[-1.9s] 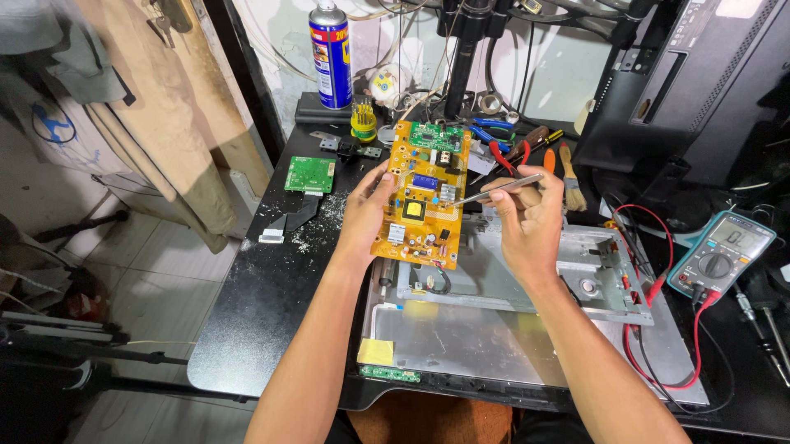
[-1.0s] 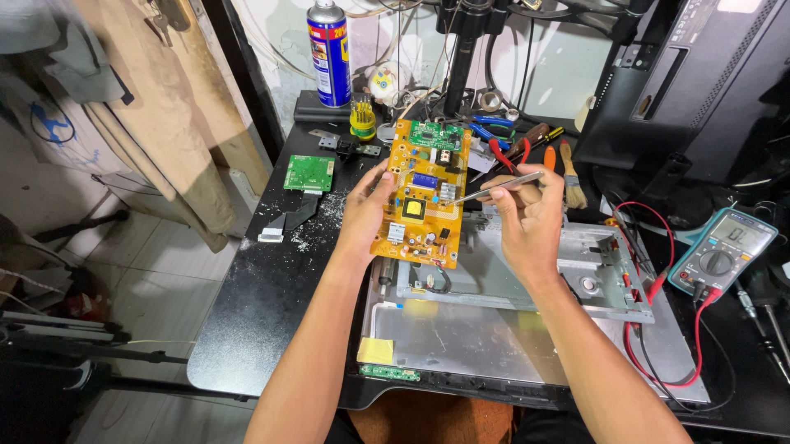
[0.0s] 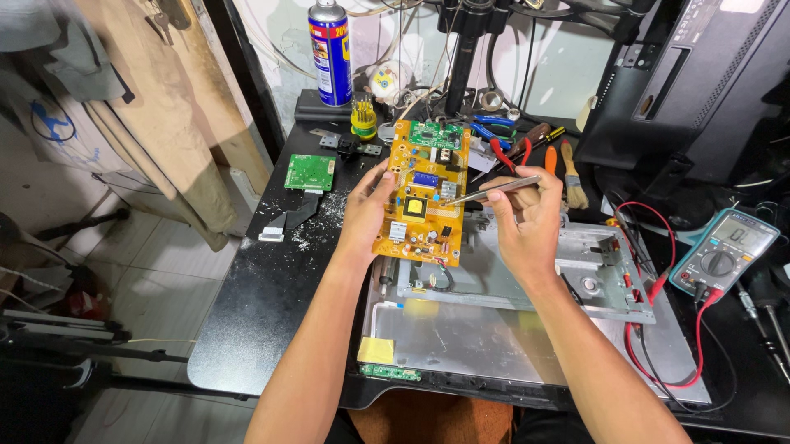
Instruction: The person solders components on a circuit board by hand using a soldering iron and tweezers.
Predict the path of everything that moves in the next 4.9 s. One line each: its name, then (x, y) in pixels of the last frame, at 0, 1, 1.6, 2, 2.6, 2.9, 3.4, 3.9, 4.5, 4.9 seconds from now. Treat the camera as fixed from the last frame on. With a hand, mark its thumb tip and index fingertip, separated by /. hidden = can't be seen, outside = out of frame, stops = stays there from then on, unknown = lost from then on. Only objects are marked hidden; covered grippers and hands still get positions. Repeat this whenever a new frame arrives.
yellow and green power supply circuit board: (425, 192) (423, 174) (423, 168) (425, 166) stops
metal tweezers: (492, 191) (497, 206) (489, 210) (485, 209) (489, 205) (492, 206) (491, 205) (485, 209) (487, 206) (491, 199)
left hand: (390, 174)/(398, 161) (391, 178)/(384, 162) stops
right hand: (492, 193)/(521, 171) (486, 202)/(500, 196) (477, 208)/(479, 194) (471, 206)/(473, 190) (474, 201)/(475, 184) (479, 198)/(478, 181) (478, 199)/(476, 184) (473, 203)/(476, 184) (472, 201)/(474, 180) (480, 197)/(478, 180)

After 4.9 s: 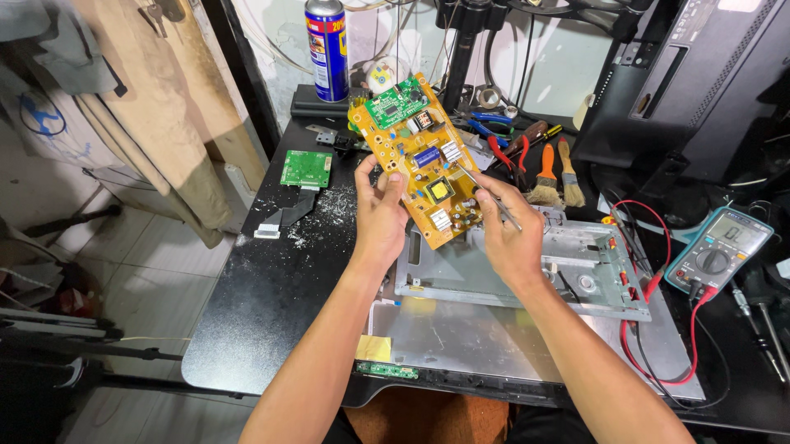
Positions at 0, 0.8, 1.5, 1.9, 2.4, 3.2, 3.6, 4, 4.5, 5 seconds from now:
yellow and green power supply circuit board: (428, 163) (427, 167) (420, 166) (417, 165) (415, 167) (444, 206) stops
metal tweezers: (490, 197) (488, 198) (489, 201) (473, 212) (475, 213) (512, 180) (493, 182) (491, 184) (494, 182) (499, 184)
left hand: (397, 176)/(384, 155) (397, 176)/(382, 158) (387, 173)/(376, 155) (384, 171)/(373, 152) (388, 169)/(381, 146) (414, 180)/(422, 168) (418, 184)/(429, 173) stops
right hand: (480, 196)/(477, 178) (477, 196)/(478, 178) (477, 199)/(475, 180) (460, 213)/(461, 195) (461, 215)/(463, 199) (502, 186)/(534, 144) (485, 195)/(505, 152) (482, 199)/(499, 157) (483, 199)/(498, 162) (489, 194)/(500, 172)

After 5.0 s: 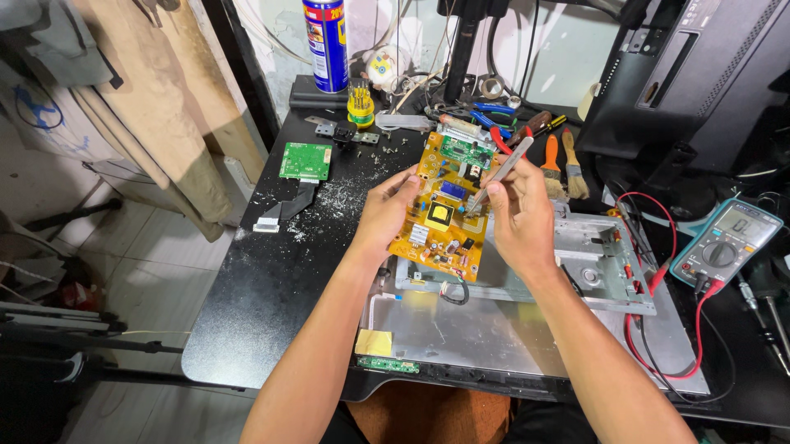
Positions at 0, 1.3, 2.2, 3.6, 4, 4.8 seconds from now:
yellow and green power supply circuit board: (446, 203) (441, 197) (443, 199) (413, 159) (417, 155) (419, 157)
metal tweezers: (500, 174) (513, 176) (508, 175) (484, 199) (478, 196) (478, 194)
left hand: (417, 178)/(427, 167) (406, 175)/(417, 163) (409, 173)/(418, 160) (380, 167)/(372, 152) stops
right hand: (490, 185)/(501, 162) (505, 179)/(519, 168) (496, 184)/(508, 169) (478, 198)/(480, 186) (470, 198)/(471, 182) (470, 197)/(470, 180)

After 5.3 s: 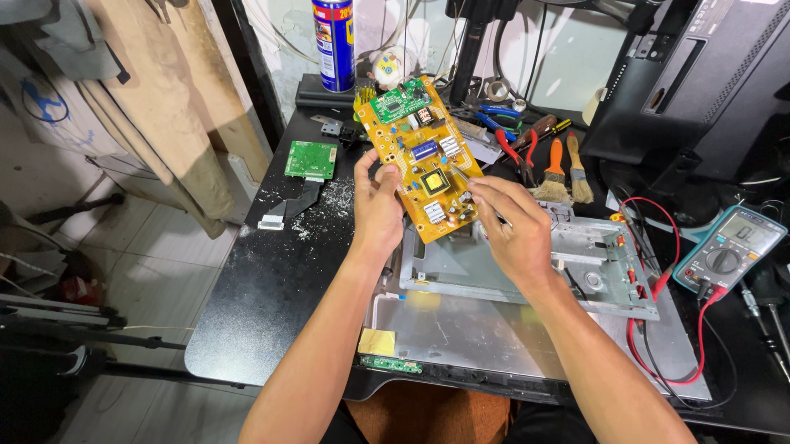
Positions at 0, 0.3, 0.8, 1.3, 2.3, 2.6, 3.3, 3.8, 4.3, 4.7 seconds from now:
yellow and green power supply circuit board: (426, 159) (426, 160) (422, 157) (424, 160) (426, 159) (424, 163) (444, 186) stops
metal tweezers: (486, 201) (484, 198) (483, 197) (495, 190) (505, 180) (498, 181) (534, 151) (516, 156) (511, 163) (509, 164)
left hand: (392, 168)/(384, 152) (391, 167)/(384, 150) (388, 163)/(379, 146) (390, 166)/(384, 150) (390, 165)/(386, 148) (390, 165)/(387, 148) (411, 170)/(419, 155) stops
right hand: (476, 200)/(473, 185) (478, 200)/(474, 185) (479, 199)/(475, 186) (488, 191)/(484, 179) (504, 182)/(502, 175) (500, 184)/(499, 177) (531, 151)/(572, 111) (514, 155)/(570, 106) (505, 166)/(552, 119) (503, 168)/(547, 121)

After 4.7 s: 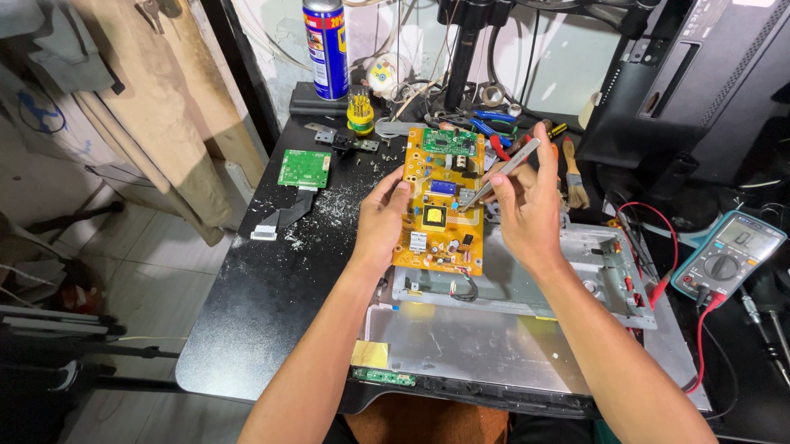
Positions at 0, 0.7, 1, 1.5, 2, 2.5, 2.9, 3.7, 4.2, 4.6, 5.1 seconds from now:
yellow and green power supply circuit board: (439, 200) (434, 193) (415, 185) (400, 179) (401, 174) (402, 173) (401, 174) (401, 174) (400, 174) (400, 173) (426, 189)
metal tweezers: (502, 173) (493, 210) (479, 213) (456, 226) (448, 229) (445, 229) (446, 228) (450, 229) (451, 230) (486, 207) (467, 226)
left hand: (407, 183)/(414, 167) (394, 180)/(400, 165) (377, 170)/(384, 155) (359, 162)/(373, 147) (358, 162)/(371, 146) (358, 163)/(371, 146) (357, 163)/(369, 148) (357, 163)/(370, 147) (357, 163)/(371, 148) (357, 164)/(371, 147) (387, 170)/(401, 157)
right hand: (497, 177)/(539, 129) (485, 202)/(507, 198) (470, 214)/(499, 219) (452, 232)/(473, 243) (447, 236)/(456, 235) (445, 241)/(454, 237) (447, 240)/(456, 239) (449, 241)/(460, 239) (446, 237)/(463, 237) (484, 217)/(486, 213) (467, 229)/(455, 199)

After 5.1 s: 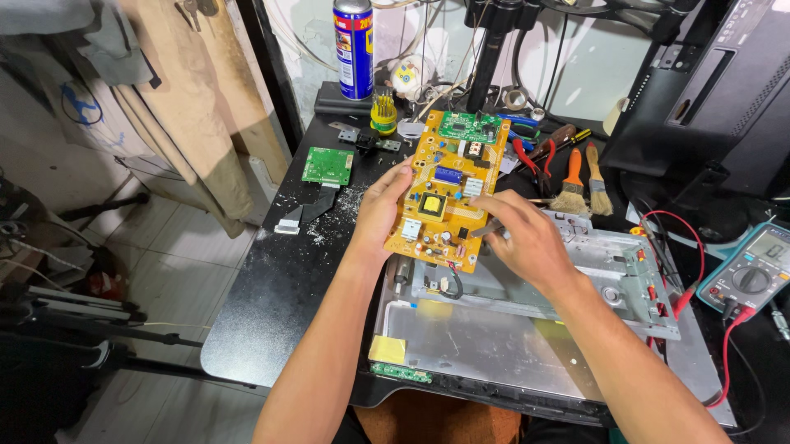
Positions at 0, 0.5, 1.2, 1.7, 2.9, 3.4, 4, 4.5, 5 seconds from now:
yellow and green power supply circuit board: (446, 190) (443, 190) (447, 194) (471, 197) (467, 212) (470, 216) (475, 220) (487, 220) (561, 232)
metal tweezers: (486, 228) (484, 227) (490, 225) hidden (542, 215) (543, 220) (549, 216) (570, 207) (622, 231)
left hand: (407, 170)/(421, 157) (406, 169)/(420, 158) (408, 170)/(424, 160) (386, 162)/(457, 164) (449, 200)/(469, 194) (454, 201)/(471, 194) (461, 204)/(476, 200) (468, 194)/(491, 196) (557, 220)/(566, 211)
right hand: (486, 231)/(476, 201) (497, 232)/(468, 203) (502, 226)/(478, 201) (516, 219)/(495, 201) (511, 194)/(502, 195) (515, 195)/(511, 198) (520, 197)/(517, 199) (579, 205)/(569, 203) (620, 250)/(620, 237)

